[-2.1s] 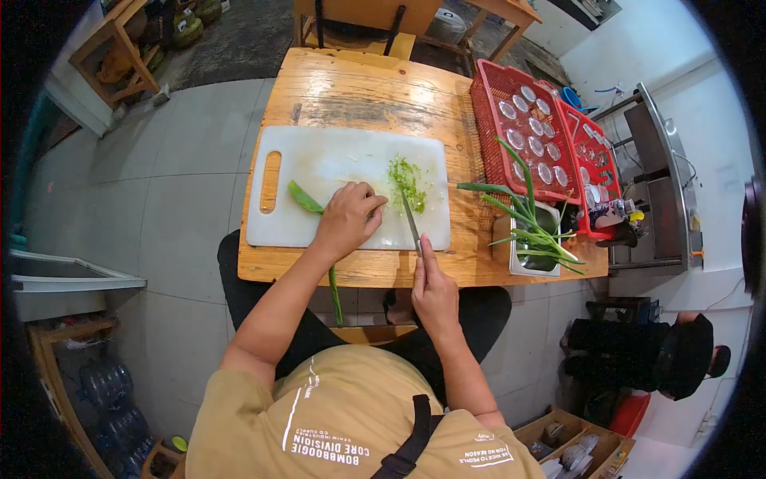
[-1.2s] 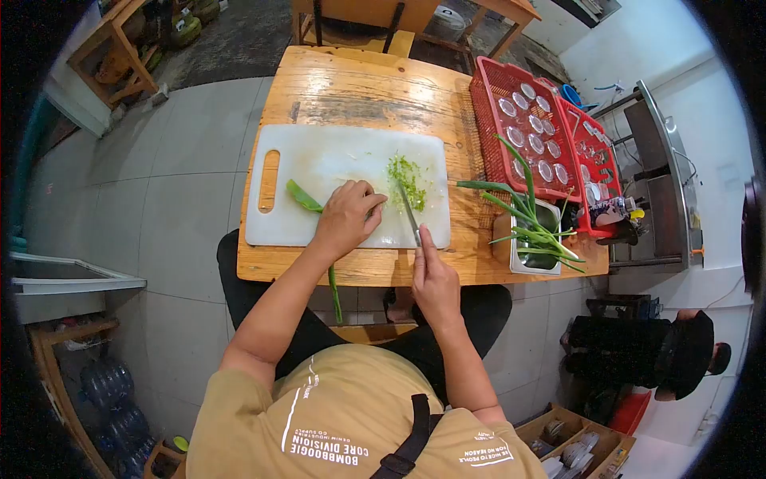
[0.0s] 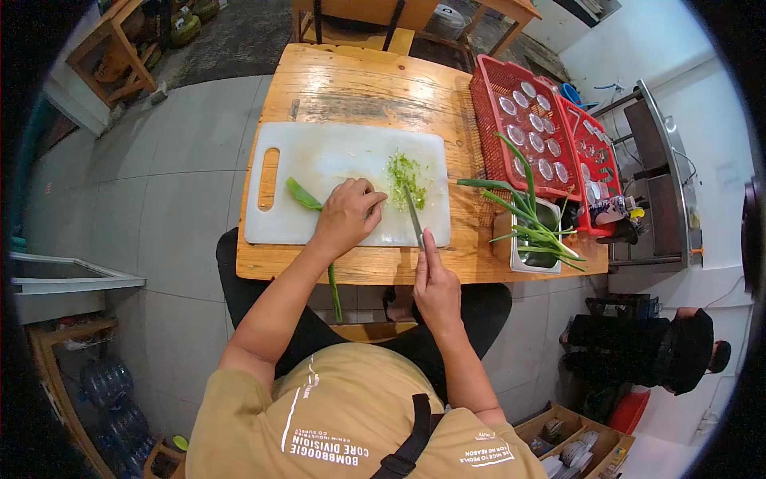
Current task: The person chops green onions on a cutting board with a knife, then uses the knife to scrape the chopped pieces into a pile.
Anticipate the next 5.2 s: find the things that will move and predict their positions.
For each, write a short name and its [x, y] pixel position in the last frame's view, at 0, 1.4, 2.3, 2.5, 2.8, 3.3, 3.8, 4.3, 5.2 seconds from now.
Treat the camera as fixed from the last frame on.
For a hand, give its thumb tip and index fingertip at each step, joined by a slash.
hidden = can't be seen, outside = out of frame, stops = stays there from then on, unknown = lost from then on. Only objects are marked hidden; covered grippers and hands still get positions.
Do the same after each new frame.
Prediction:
kitchen knife: [415, 222] [428, 229] [405, 233] [396, 231] [395, 231] [396, 235] [394, 236] [400, 235] [393, 231]
right hand: [417, 255]/[424, 226] [431, 262]/[440, 234] [411, 267]/[417, 236] [401, 269]/[407, 238] [401, 267]/[408, 236] [398, 265]/[405, 233] [394, 271]/[404, 239] [401, 266]/[411, 236] [390, 266]/[400, 234]

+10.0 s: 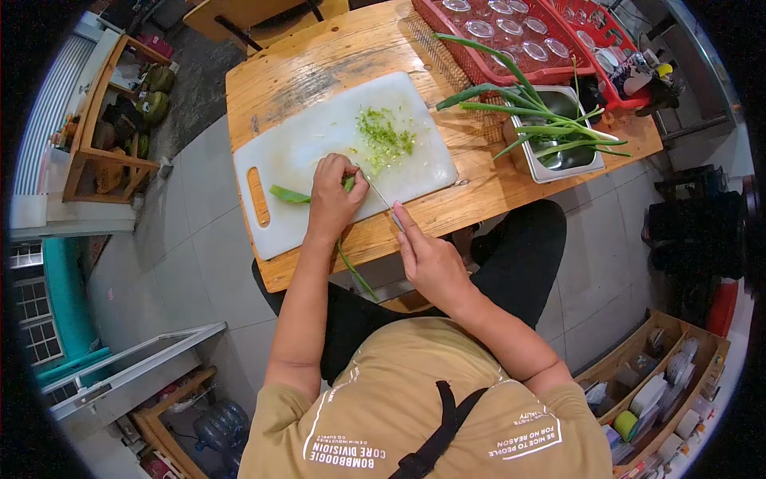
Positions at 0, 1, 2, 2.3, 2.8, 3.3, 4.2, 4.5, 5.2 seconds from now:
kitchen knife: [385, 202] [386, 202] [384, 202] [380, 200] [384, 206] [385, 202] [391, 197] [393, 184] [398, 203]
right hand: [398, 236]/[397, 197] [399, 238]/[397, 199] [397, 237]/[395, 199] [392, 233]/[391, 194] [397, 240]/[394, 201] [396, 236]/[395, 197] [402, 229]/[401, 192] [409, 226]/[403, 190] [421, 242]/[412, 208]

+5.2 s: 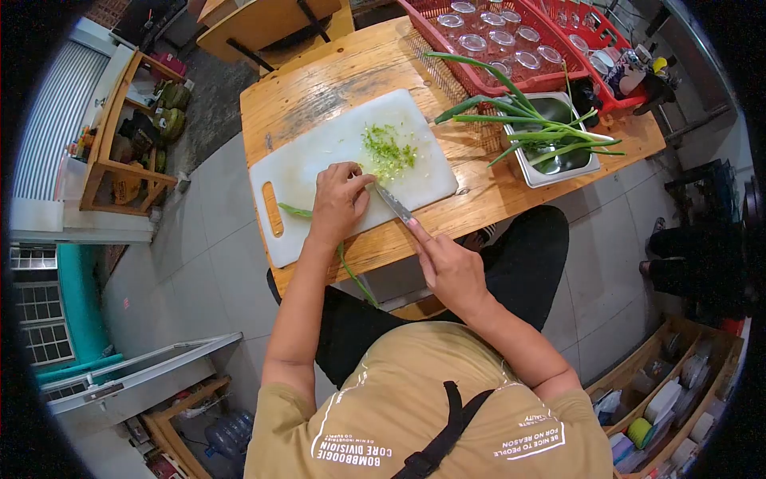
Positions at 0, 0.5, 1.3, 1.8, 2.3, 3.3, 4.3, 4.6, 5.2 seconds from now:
kitchen knife: [400, 212] [407, 205] [401, 199] [396, 196] [404, 205] [400, 204] [393, 200] stops
left hand: [360, 189]/[372, 175] [375, 185]/[365, 170] [376, 179]/[371, 170] [376, 177]/[372, 171] [372, 178]/[368, 173] [369, 179]/[366, 173] [370, 177]/[367, 174] [369, 176]/[366, 174] [360, 179]/[357, 171]
right hand: [422, 248]/[412, 216] [423, 235]/[420, 204] [417, 228]/[409, 198] [413, 228]/[404, 194] [419, 236]/[413, 202] [414, 234]/[411, 200] [407, 232]/[402, 198] [410, 228]/[405, 192] [414, 230]/[406, 197]

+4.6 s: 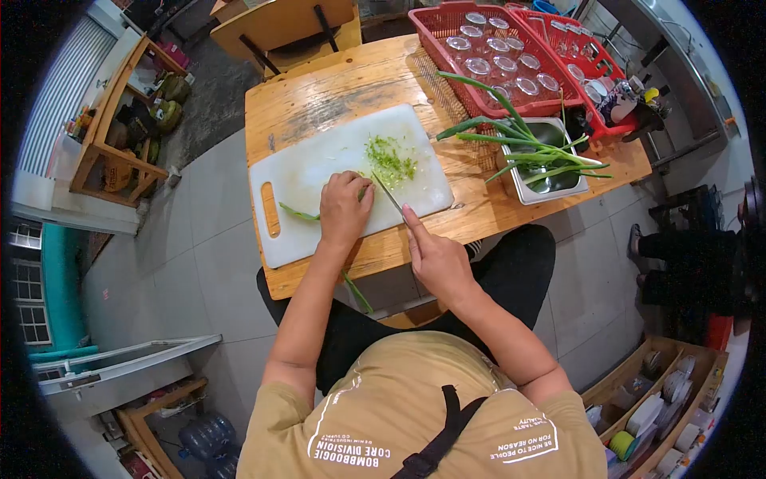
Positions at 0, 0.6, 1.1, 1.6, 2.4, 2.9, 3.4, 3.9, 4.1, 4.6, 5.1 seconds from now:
kitchen knife: [396, 205] [396, 206] [392, 196] [385, 199] [381, 196] [398, 197] [389, 191] [394, 199] [395, 194] [379, 193] [363, 186]
left hand: [371, 184]/[367, 182] [362, 187]/[360, 178] [365, 193]/[361, 180] [359, 194]/[355, 181] [348, 194]/[349, 181] [359, 189]/[356, 177] [362, 189]/[357, 178] [358, 192]/[353, 182] [356, 190]/[350, 180] [349, 187]/[346, 180] [328, 183]/[329, 176]
right hand: [408, 236]/[406, 202] [411, 239]/[406, 206] [407, 227]/[402, 195] [401, 227]/[394, 198] [397, 226]/[389, 196] [413, 225]/[406, 195] [407, 222]/[400, 190] [412, 226]/[402, 195] [413, 223]/[403, 193] [398, 214]/[389, 188] [376, 203]/[371, 177]

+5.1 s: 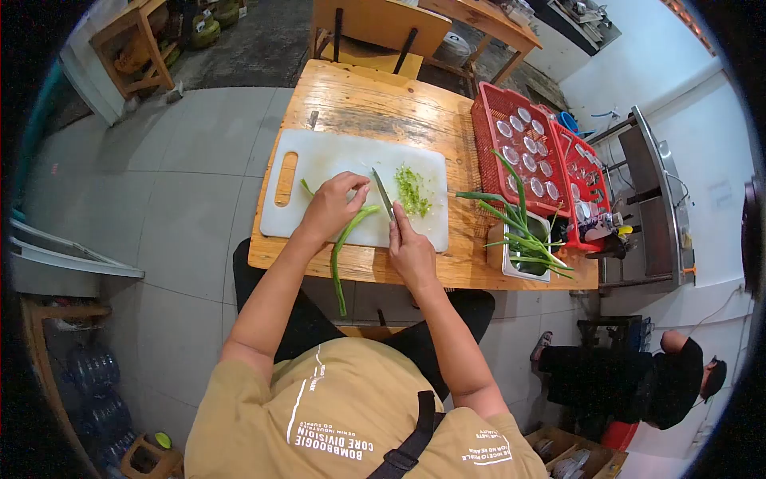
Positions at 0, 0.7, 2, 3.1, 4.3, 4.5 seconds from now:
kitchen knife: [388, 204] [420, 214] [430, 227] [433, 237] [413, 227] [388, 214]
long green onion stalk: [337, 239] [337, 239] [337, 239] [337, 239] [337, 211] [336, 208]
left hand: [366, 186]/[367, 180] [397, 220]/[423, 211] [408, 223]/[431, 215] [405, 191]/[407, 183] [359, 205]/[364, 193] [355, 203]/[359, 190]
right hand: [393, 223]/[398, 199] [423, 248]/[429, 225] [442, 246]/[434, 233] [443, 258]/[438, 246] [412, 248]/[418, 234] [395, 235]/[402, 219]

